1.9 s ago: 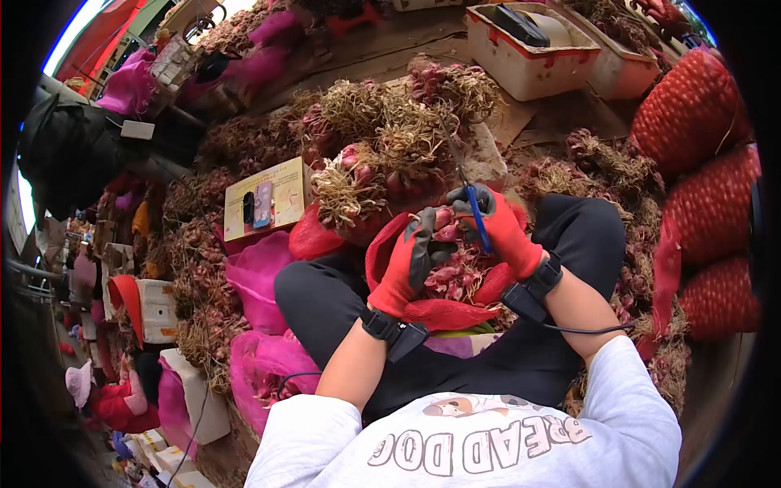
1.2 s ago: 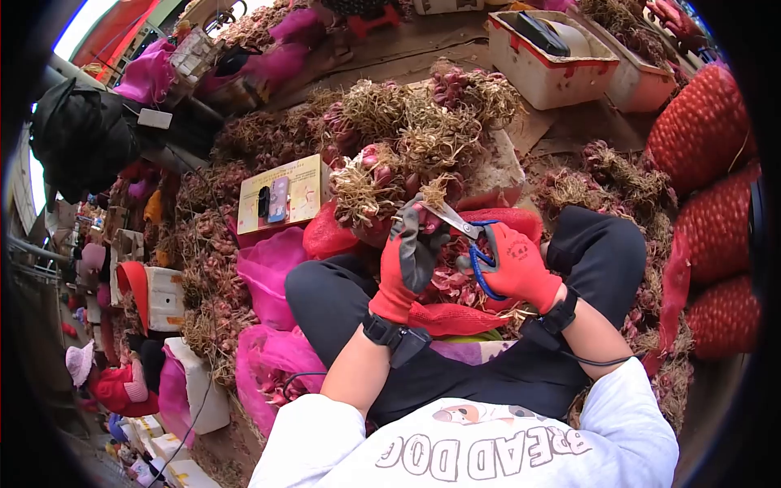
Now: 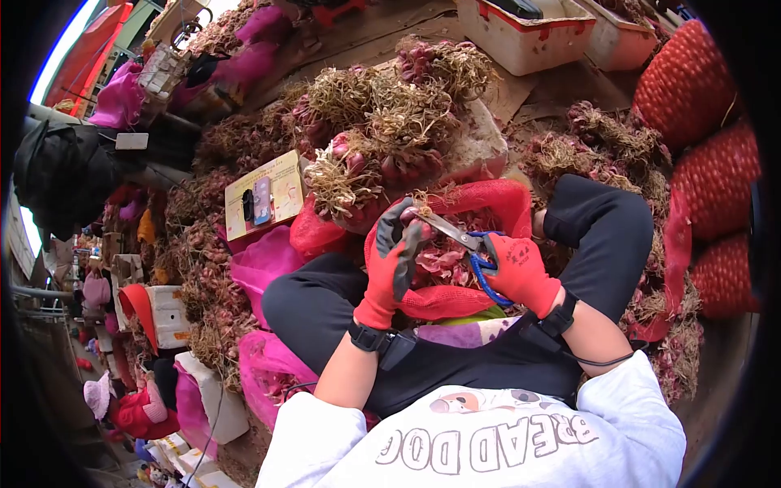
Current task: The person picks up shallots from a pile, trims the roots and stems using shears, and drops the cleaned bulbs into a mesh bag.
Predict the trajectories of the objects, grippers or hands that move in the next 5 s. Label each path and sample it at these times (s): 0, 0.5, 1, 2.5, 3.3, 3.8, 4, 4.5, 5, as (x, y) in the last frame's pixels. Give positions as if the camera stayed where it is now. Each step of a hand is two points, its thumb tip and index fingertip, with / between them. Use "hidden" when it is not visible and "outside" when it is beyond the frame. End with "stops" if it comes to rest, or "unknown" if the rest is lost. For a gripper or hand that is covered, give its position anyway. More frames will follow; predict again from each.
blue-handled shears: (472, 244) (462, 267) (461, 261) (484, 238) (478, 239) (474, 245) (473, 238) (430, 170) (434, 135)
large purple shallot: (416, 226) (420, 250) (406, 235) (430, 242) (460, 254) (458, 259) (458, 261) (420, 205) (430, 168)
left hand: (419, 234)/(410, 207) (425, 253)/(425, 241) (413, 253)/(401, 219) (433, 262)/(430, 224) (444, 266)/(448, 252) (438, 279)/(442, 273) (439, 283)/(443, 277) (410, 206)/(426, 205) (421, 153)/(431, 175)
right hand: (475, 265)/(485, 249) (458, 285)/(471, 268) (459, 284)/(468, 268) (474, 256)/(469, 254) (457, 271)/(458, 246) (462, 280)/(453, 250) (467, 273)/(453, 256) (426, 204)/(425, 186) (430, 154)/(429, 158)

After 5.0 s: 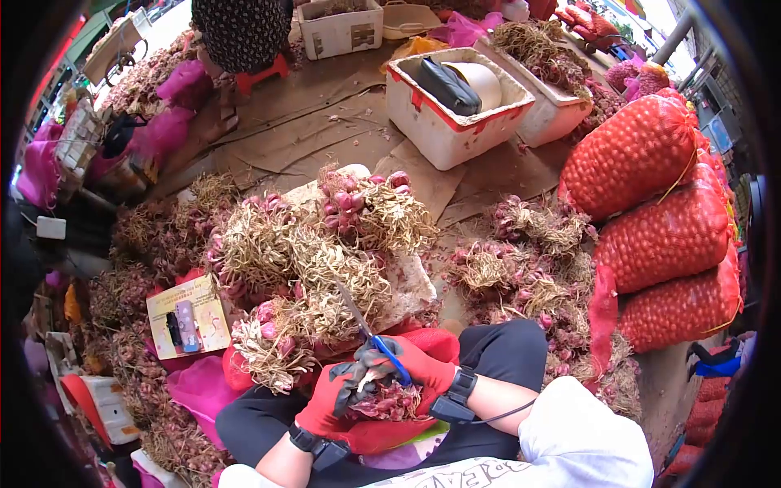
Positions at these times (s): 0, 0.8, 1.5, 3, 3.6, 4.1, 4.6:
blue-handled shears: (370, 335) (413, 415) (394, 421) (391, 381) (403, 365) (401, 385) (409, 377)
large purple shallot: (369, 375) (414, 435) (389, 435) hidden (394, 406) (396, 410) (404, 411)
left hand: (359, 362)/(369, 377) outside/(392, 474) (391, 446)/(380, 429) (399, 419)/(393, 413) (394, 409)/(393, 405) (392, 431)/(382, 416) (403, 429)/(397, 420)
right hand: (369, 365)/(366, 359) (430, 439)/(398, 424) (401, 424)/(383, 430) (392, 398)/(384, 396) (397, 388)/(383, 378) (397, 411)/(383, 395) (405, 398)/(392, 395)

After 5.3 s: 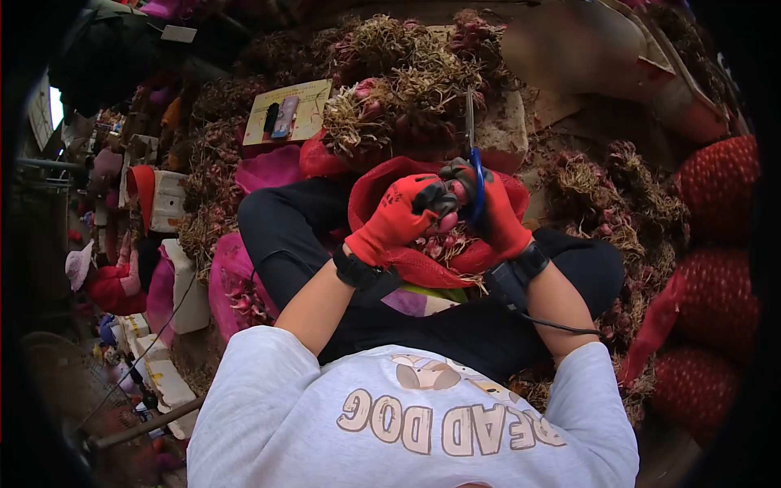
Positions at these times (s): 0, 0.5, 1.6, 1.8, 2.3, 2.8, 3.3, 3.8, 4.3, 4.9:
blue-handled shears: (473, 154) (485, 154) (468, 169) (465, 178) (447, 201) (451, 197) (456, 191) (453, 182) (456, 177) (490, 163)
large purple shallot: (454, 192) (456, 182) (433, 198) (424, 199) (391, 184) (389, 177) (390, 183) (431, 209) (427, 200) (427, 199)
left hand: (441, 211)/(447, 196) (427, 211)/(425, 202) (436, 201)/(443, 191) (423, 199)/(432, 192) (384, 185)/(396, 178) (378, 183)/(387, 168) (394, 186)/(397, 168) (440, 227)/(439, 199) (429, 218)/(435, 192) (411, 198)/(430, 197)
right hand: (459, 172)/(448, 174) (467, 164)/(454, 166) (454, 198)/(443, 185) (455, 200)/(449, 193) (448, 230)/(461, 201) (447, 222)/(458, 201) (447, 220)/(454, 196) (442, 206)/(446, 182) (445, 193)/(445, 180) (471, 189)/(466, 174)

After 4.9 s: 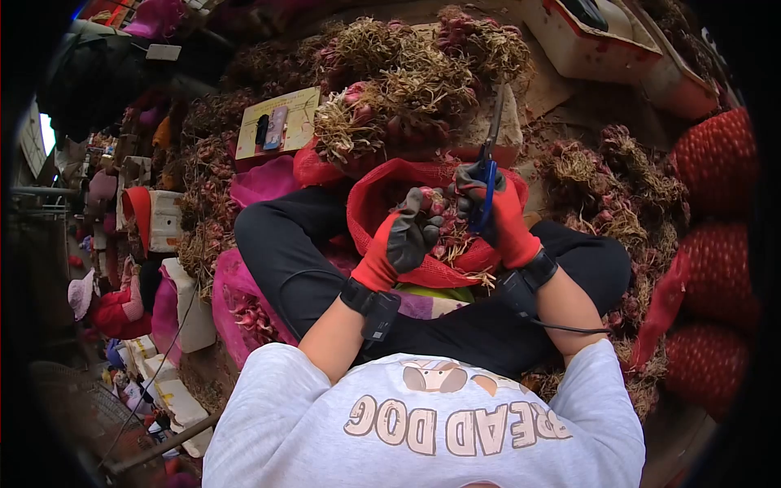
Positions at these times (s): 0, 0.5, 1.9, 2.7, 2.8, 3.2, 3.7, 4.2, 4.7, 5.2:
blue-handled shears: (487, 159) (440, 195) (453, 196) (447, 197) (453, 197) (450, 199) (442, 210) (469, 179) (480, 168) (507, 168)
large purple shallot: (426, 200) (391, 186) (391, 178) (384, 171) (386, 172) (401, 182) (398, 187) (264, 215) hidden hidden
left hand: (410, 200)/(428, 197) (387, 189)/(392, 168) (374, 180)/(384, 175) (388, 177)/(389, 160) (390, 183)/(392, 164) (406, 201)/(396, 175) (407, 199)/(392, 177) (258, 215)/(258, 201) (247, 267)/(246, 261) (495, 291)/(498, 249)
right hand: (470, 187)/(463, 172) (444, 221)/(457, 199) (466, 221)/(473, 197) (449, 221)/(462, 199) (454, 222)/(466, 200) (445, 222)/(442, 216) (434, 232)/(449, 225) (466, 193)/(468, 204) (498, 187)/(503, 164) (521, 181)/(526, 168)

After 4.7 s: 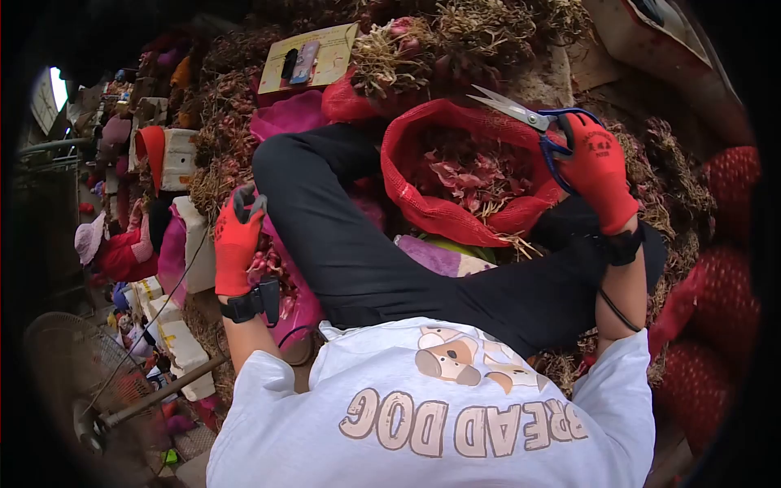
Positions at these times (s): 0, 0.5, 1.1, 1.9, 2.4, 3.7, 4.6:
blue-handled shears: (538, 122) (561, 130) (564, 128) (551, 123) (473, 147) (517, 146) (471, 165)
small pink shallot: hidden hidden hidden (459, 153) (416, 121) (473, 159) (417, 120)
left hand: (262, 202)/(262, 195) (527, 258)/(536, 214) (510, 208)/(513, 198) (459, 132)/(473, 137) (408, 113)/(415, 113) (470, 172)/(480, 149) (419, 133)/(416, 102)
right hand: (555, 146)/(563, 124) (574, 147)/(580, 135) (580, 149)/(585, 134) (547, 146)/(556, 141) (453, 180)/(454, 153) (492, 158)/(491, 145) (468, 187)/(478, 173)

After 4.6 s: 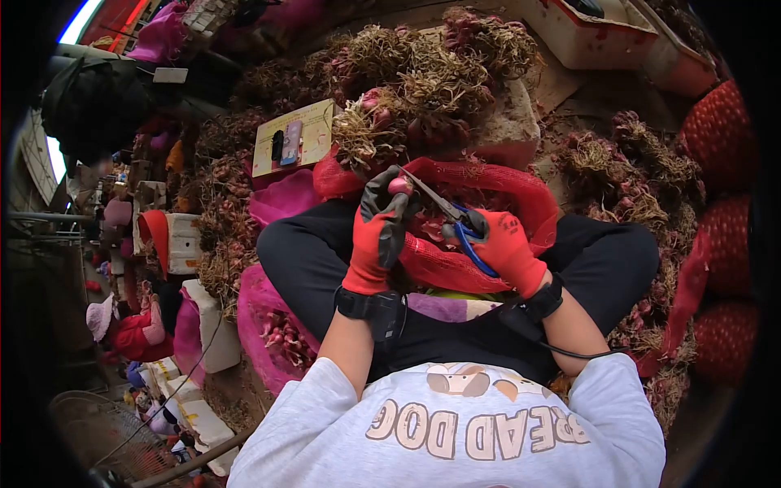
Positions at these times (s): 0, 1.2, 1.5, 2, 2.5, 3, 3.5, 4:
blue-handled shears: (455, 216) (519, 168) (549, 146) (546, 186) (539, 157) (536, 189) (538, 177) (556, 167)
small pink shallot: (399, 187) (258, 290) hidden hidden hidden hidden hidden hidden
open red mesh bag of peelings: (471, 224) (471, 224) (471, 224) (471, 224) (476, 225) (470, 224) (458, 223) (438, 222)
left hand: (402, 198)/(395, 170) (267, 299)/(260, 279) (264, 303)/(249, 282) outside/(141, 470) (488, 166)/(463, 147) (441, 185)/(441, 176) (450, 250)/(450, 210) (380, 280)/(391, 265)
right hand: (456, 236)/(463, 222) (505, 175)/(499, 182) (536, 150)/(518, 159) (560, 195)/(570, 179) (544, 168)/(558, 163) (541, 204)/(554, 196) (545, 187)/(560, 172) (560, 177)/(574, 168)

